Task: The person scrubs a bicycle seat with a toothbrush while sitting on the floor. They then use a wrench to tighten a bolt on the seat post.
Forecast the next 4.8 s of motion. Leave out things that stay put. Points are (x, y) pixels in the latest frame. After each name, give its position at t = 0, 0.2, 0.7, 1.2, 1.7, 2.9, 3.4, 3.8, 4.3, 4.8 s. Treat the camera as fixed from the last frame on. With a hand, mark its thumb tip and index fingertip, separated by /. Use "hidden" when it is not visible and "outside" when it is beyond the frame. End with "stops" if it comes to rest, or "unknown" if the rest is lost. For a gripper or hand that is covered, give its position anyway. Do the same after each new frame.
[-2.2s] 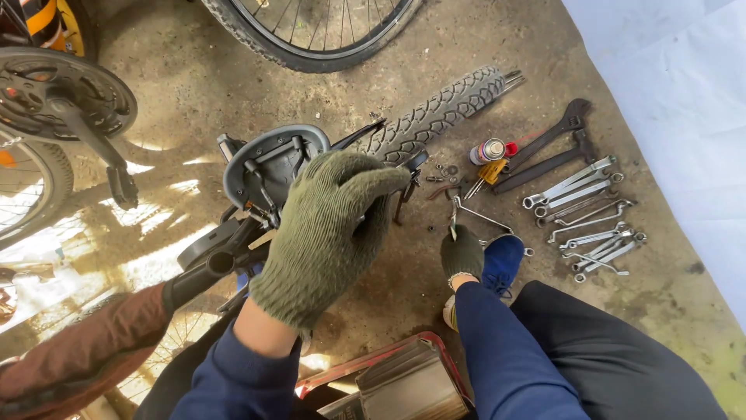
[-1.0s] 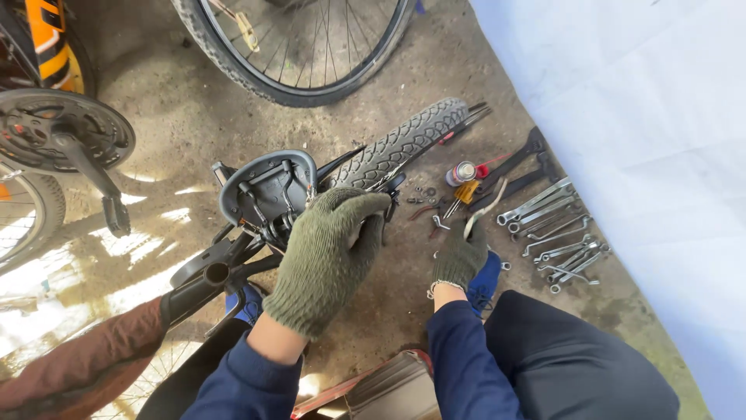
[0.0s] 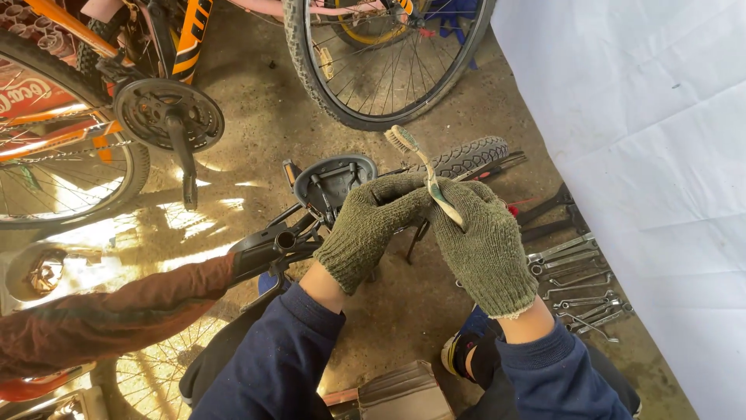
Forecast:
white and green toothbrush: (430, 173) (434, 168) (412, 177) (419, 177) (422, 173) (417, 180) (419, 180) (417, 185) (430, 176) (421, 184)
small metal nut: hidden (408, 169) (380, 147) (383, 146) (395, 143) (392, 151) (395, 148) (393, 148) hidden hidden
left hand: (431, 191)/(430, 175) (409, 171)/(406, 156) (379, 154)/(376, 141) (379, 156)/(377, 146) (396, 157)/(393, 144) (390, 170)/(397, 152) (394, 168)/(396, 155) (389, 162)/(397, 146) (405, 169)/(410, 156) (396, 161)/(404, 163)
right hand: (430, 210)/(434, 179) (431, 218)/(437, 176) (418, 234)/(423, 183) (420, 235)/(422, 187) (413, 236)/(422, 184) (420, 241)/(420, 191) (420, 239)/(420, 191) (420, 241)/(422, 194) (425, 236)/(429, 187) (417, 245)/(417, 200)

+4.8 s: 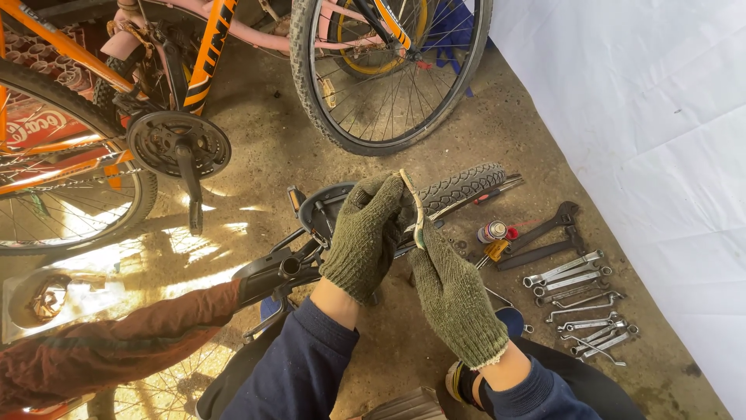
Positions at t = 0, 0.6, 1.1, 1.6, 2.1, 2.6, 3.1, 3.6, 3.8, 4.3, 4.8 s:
left hand: (395, 184)/(403, 185) (393, 190)/(397, 179) (405, 198)/(405, 186) (390, 185)/(396, 180) (402, 191)/(404, 178) (408, 195)/(405, 179) (399, 188)/(414, 186) (394, 191)/(404, 190) (403, 193)/(416, 197) (406, 195)/(421, 194) (394, 187)/(411, 187)

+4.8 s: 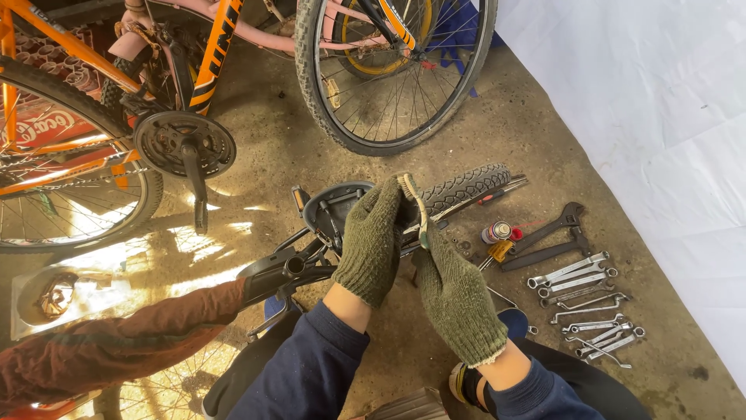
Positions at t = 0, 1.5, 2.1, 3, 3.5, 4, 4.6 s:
small metal nut: hidden hidden (386, 177) (385, 177) (407, 179) hidden hidden
left hand: (398, 188)/(415, 188) (400, 193)/(415, 195) (383, 185)/(402, 188) (381, 180)/(397, 183) (400, 196)/(410, 184) (392, 196)/(405, 183) (383, 184)/(412, 186)
right hand: (422, 266)/(422, 219) (416, 261)/(420, 216) (414, 269)/(412, 226) (416, 270)/(415, 228) (431, 251)/(432, 209) stops

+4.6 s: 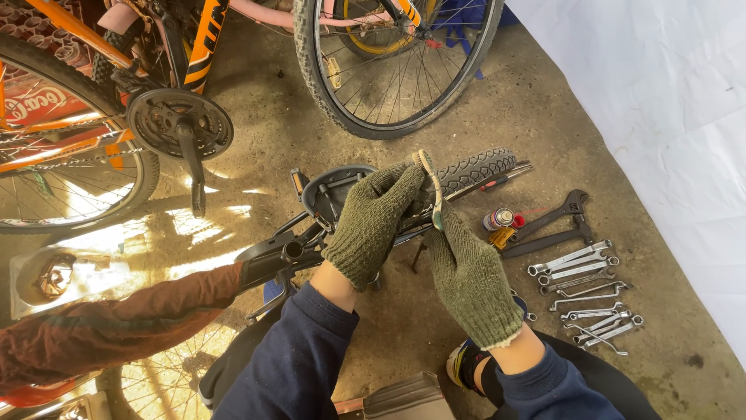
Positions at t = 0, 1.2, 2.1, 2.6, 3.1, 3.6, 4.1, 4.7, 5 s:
white and green toothbrush: (437, 188) (438, 186) (439, 183) (425, 194) (429, 194) (430, 196) (429, 195) (420, 206) (437, 194)
left hand: (388, 169)/(418, 172) (413, 176)/(424, 174) (413, 192)/(427, 175) (386, 172)/(394, 150) (397, 171)/(401, 150) (403, 180)/(417, 163) (397, 170)/(404, 170) (389, 168)/(405, 174) (414, 180)/(430, 187)
right hand: (433, 245)/(434, 206) (435, 239)/(437, 196) (437, 242)/(441, 194) (427, 248)/(433, 201) (429, 249)/(432, 204) (429, 251)/(431, 212) (428, 249)/(430, 209) (426, 259)/(425, 219) (432, 252)/(437, 206)

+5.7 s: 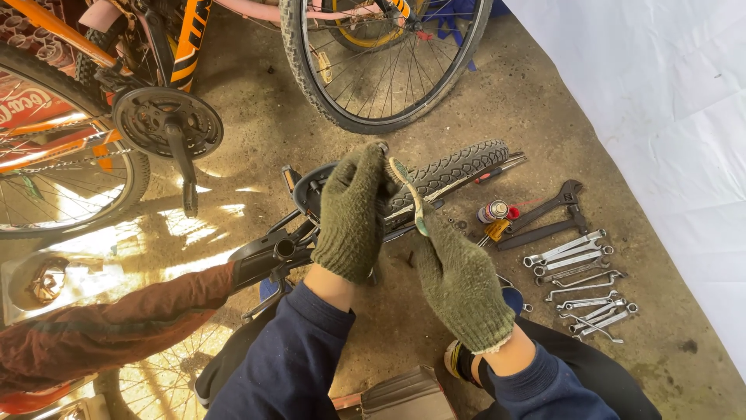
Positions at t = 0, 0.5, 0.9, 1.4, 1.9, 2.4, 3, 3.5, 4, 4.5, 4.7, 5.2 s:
white and green toothbrush: (415, 195) (460, 169) (412, 175) (394, 162) (374, 168) (370, 196) (366, 208) stops
small metal nut: (382, 147) (430, 197) (407, 188) (385, 179) hidden hidden hidden hidden hidden hidden hidden hidden
left hand: (380, 153)/(387, 166) (418, 181)/(424, 182) (406, 189)/(406, 191) (375, 185)/(385, 184) (370, 182)/(381, 182) (327, 200)/(321, 194) (323, 228)/(327, 223) (325, 231)/(327, 226) (324, 229)/(329, 224) (324, 231)/(329, 225) (330, 231)/(330, 223) (327, 230)/(340, 221)
right hand: (420, 245)/(419, 215) (414, 208)/(442, 186) (406, 212)/(420, 183) (381, 199)/(400, 175) (387, 194)/(385, 171) (376, 217)/(381, 198) (363, 227)/(376, 202) (378, 219)/(372, 204) (379, 221)/(371, 204) (380, 223)/(371, 204) (379, 221)/(371, 202) (389, 220)/(373, 202)

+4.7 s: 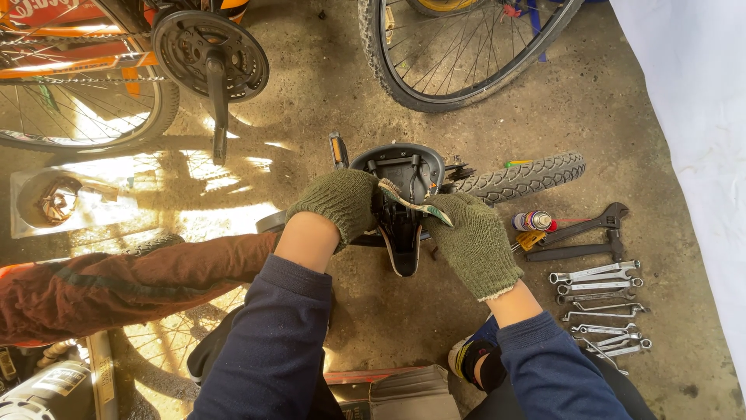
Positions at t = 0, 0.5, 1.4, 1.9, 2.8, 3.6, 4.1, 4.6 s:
white and green toothbrush: (414, 207) (414, 206) (421, 206) (421, 201) (417, 218) (407, 243) stops
right hand: (431, 223)/(426, 199) (439, 222)/(426, 199) (419, 225)/(429, 194) (433, 224)/(432, 197) (436, 241)/(430, 195) (411, 256)/(436, 223) (415, 246)/(427, 215) (422, 266)/(427, 231)

